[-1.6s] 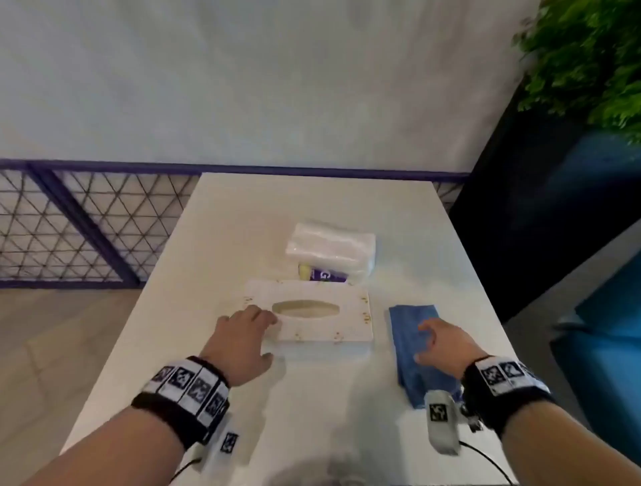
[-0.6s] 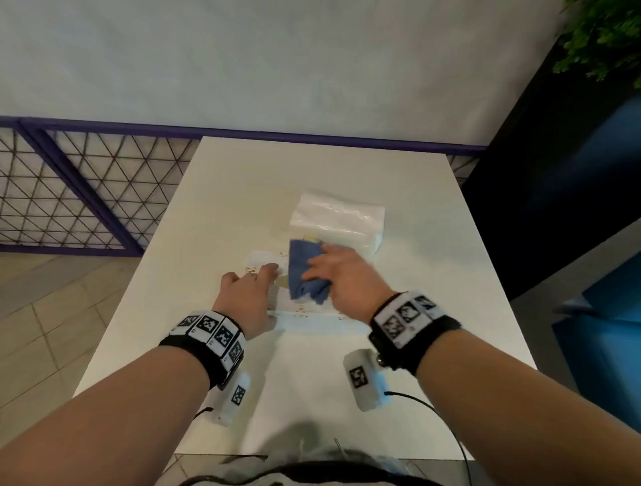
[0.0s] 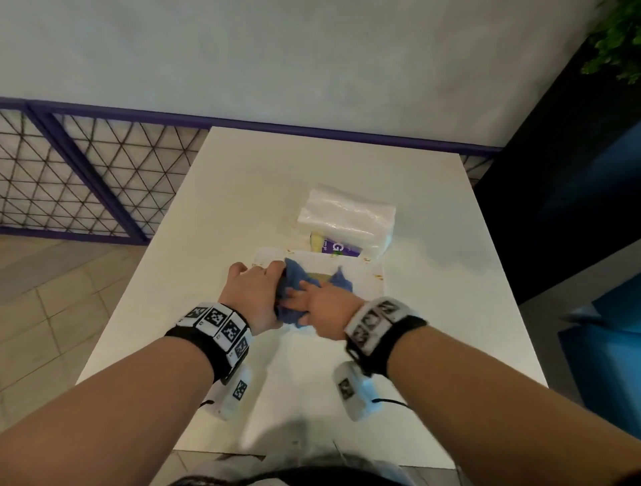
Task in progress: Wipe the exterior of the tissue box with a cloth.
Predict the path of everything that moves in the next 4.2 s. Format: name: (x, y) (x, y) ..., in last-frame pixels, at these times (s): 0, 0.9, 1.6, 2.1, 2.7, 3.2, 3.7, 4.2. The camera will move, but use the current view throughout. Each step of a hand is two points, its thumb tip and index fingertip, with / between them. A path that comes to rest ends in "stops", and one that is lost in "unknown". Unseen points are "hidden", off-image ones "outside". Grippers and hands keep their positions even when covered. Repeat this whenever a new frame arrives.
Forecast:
white tissue box cover: (319, 281) (319, 289) (302, 279) (302, 277) (324, 297) (317, 292) stops
blue cloth: (303, 289) (372, 286) (351, 265) (348, 262) (399, 281) (337, 286) (334, 290) (332, 281)
left hand: (286, 312)/(282, 267) (282, 312)/(293, 278) (300, 301)/(318, 291) (300, 302)/(318, 290) (287, 303)/(325, 294) (330, 341)/(309, 287) (332, 342)/(307, 286) (333, 341)/(307, 282)
right hand: (306, 320)/(288, 316) (394, 302)/(374, 291) (354, 283)/(354, 256) (344, 290)/(344, 258) (401, 276)/(392, 271) (334, 317)/(337, 282) (329, 324)/(331, 286) (328, 314)/(328, 277)

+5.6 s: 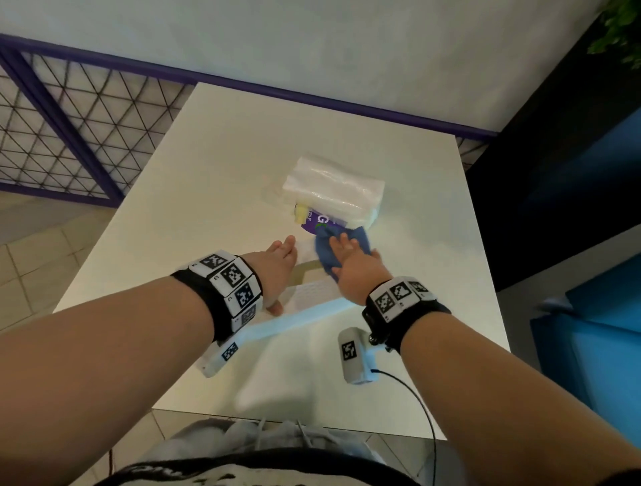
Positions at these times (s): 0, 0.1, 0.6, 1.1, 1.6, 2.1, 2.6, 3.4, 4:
blue cloth: (339, 245) (347, 236) (335, 238) (312, 248) (345, 240) (377, 259) (347, 232) (383, 216) (312, 235)
left hand: (278, 310)/(295, 242) (277, 309)/(294, 241) (276, 309)/(294, 245) (280, 311)/(295, 243) (281, 309)/(294, 245) (281, 308)/(294, 244) (280, 307)/(293, 244) (286, 311)/(279, 231) (267, 329)/(258, 278)
right hand: (334, 272)/(334, 236) (349, 260)/(350, 225) (331, 266)/(324, 226) (314, 278)/(300, 240) (340, 265)/(339, 230) (389, 263)/(386, 260) (353, 251)/(356, 229) (396, 223)/(385, 206) (331, 243)/(321, 235)

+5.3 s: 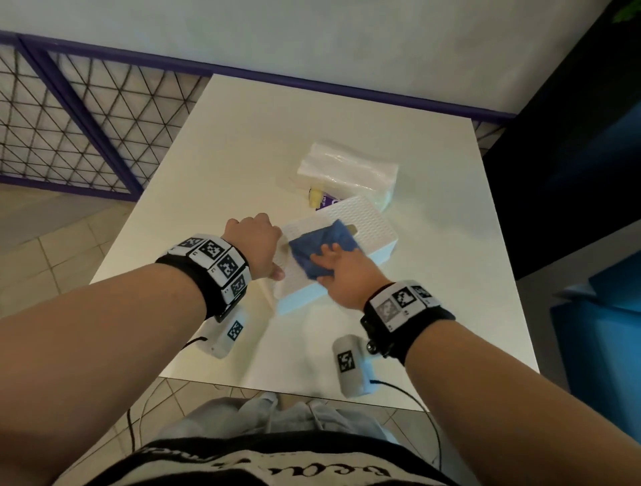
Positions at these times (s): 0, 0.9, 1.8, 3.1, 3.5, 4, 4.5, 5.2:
white tissue box cover: (329, 251) (336, 241) (325, 171) (327, 216) (299, 178) (310, 182) (324, 187) (315, 190)
blue cloth: (320, 246) (419, 236) (319, 208) (395, 210) (363, 211) (343, 151) (364, 151) (327, 183)
left hand: (285, 274)/(273, 242) (334, 241)/(338, 218) (296, 191)/(301, 176) (334, 222)/(334, 185) (316, 246)/(324, 166) (305, 204)/(300, 156) (315, 212)/(308, 161) (316, 234)/(307, 127)
right hand: (320, 273)/(311, 248) (430, 227)/(424, 224) (305, 253)/(303, 207) (379, 172)/(383, 179) (359, 171)/(360, 162) (333, 156)/(339, 120) (358, 149)/(346, 129) (319, 211)/(315, 151)

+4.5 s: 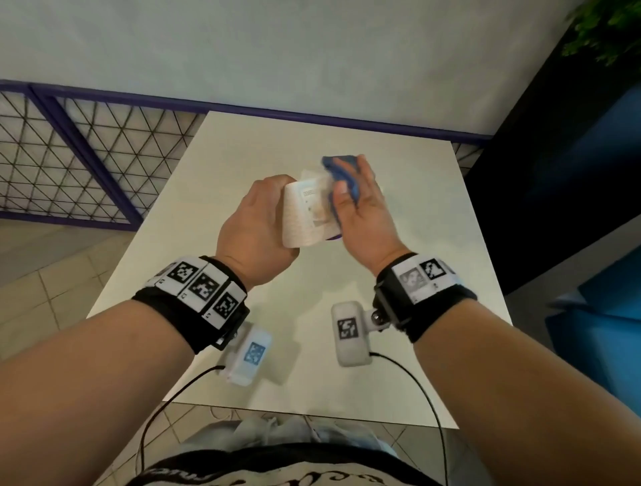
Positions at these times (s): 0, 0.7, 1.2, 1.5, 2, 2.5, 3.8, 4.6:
white tissue box cover: (309, 210) (300, 213) (309, 220) (334, 218) (350, 217) (352, 222) (361, 203) (305, 210)
blue cloth: (342, 177) (309, 207) (386, 200) (316, 209) (307, 201) (310, 202) (309, 194) (360, 201)
left hand: (301, 234)/(293, 188) (303, 254)/(290, 159) (269, 260)/(260, 205) (278, 258)/(271, 202) (295, 258)/(283, 206) (289, 252)/(288, 197) (301, 259)/(298, 211) (278, 255)/(264, 200)
right hand: (335, 176)/(325, 159) (304, 233)/(298, 179) (372, 201)/(385, 176) (309, 222)/(303, 187) (281, 220)/(280, 184) (290, 228)/(288, 187) (270, 232)/(279, 189) (357, 188)/(356, 169)

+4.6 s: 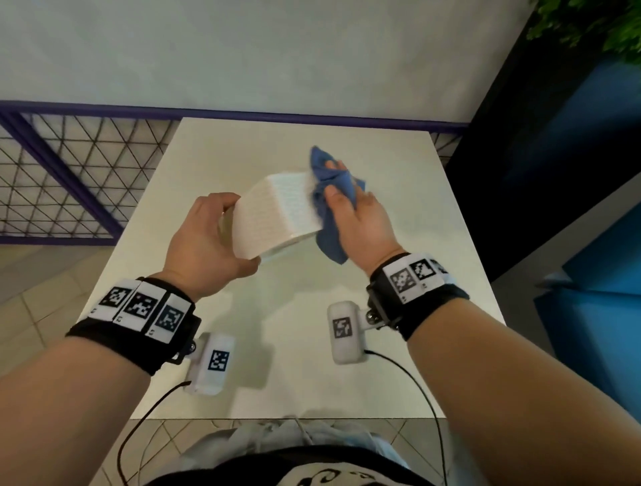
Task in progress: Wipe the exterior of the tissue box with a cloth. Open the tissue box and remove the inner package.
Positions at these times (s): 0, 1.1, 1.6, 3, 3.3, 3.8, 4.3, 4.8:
white tissue box cover: (280, 212) (273, 204) (286, 212) (270, 261) (257, 263) (255, 239) (260, 247) (262, 250)
blue cloth: (330, 200) (310, 199) (335, 217) (371, 309) (363, 331) stops
left hand: (257, 261)/(238, 205) (262, 252)/(240, 199) (262, 259)/(243, 207) (280, 298)/(303, 265) (257, 292)/(253, 289) (245, 273)/(250, 270) (257, 281)/(249, 263) (257, 283)/(250, 263)
right hand: (330, 187)/(329, 167) (315, 171)/(327, 153) (340, 185)/(339, 197) (363, 276)/(361, 257) (267, 297)/(258, 220) (264, 268)/(281, 206) (262, 265)/(288, 208) (257, 266)/(278, 215)

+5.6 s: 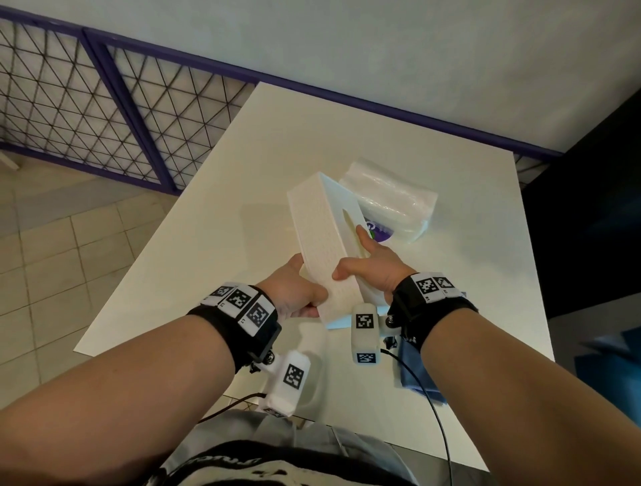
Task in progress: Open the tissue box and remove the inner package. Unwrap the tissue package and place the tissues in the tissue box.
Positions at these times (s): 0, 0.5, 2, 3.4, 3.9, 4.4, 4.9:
white tissue box cover: (330, 246) (326, 238) (349, 216) hidden (279, 181) stops
white tissue box base plate: hidden hidden (313, 288) (301, 277) stops
plastic-wrapped tissue pack: (391, 199) (391, 199) (391, 199) (391, 199) (391, 199) (374, 200) (353, 202)
left hand: (322, 301)/(326, 262) (290, 221)/(302, 220) (282, 291)/(285, 290) unknown
right hand: (334, 274)/(356, 227) (335, 287)/(333, 244) (351, 247)/(365, 225) unknown

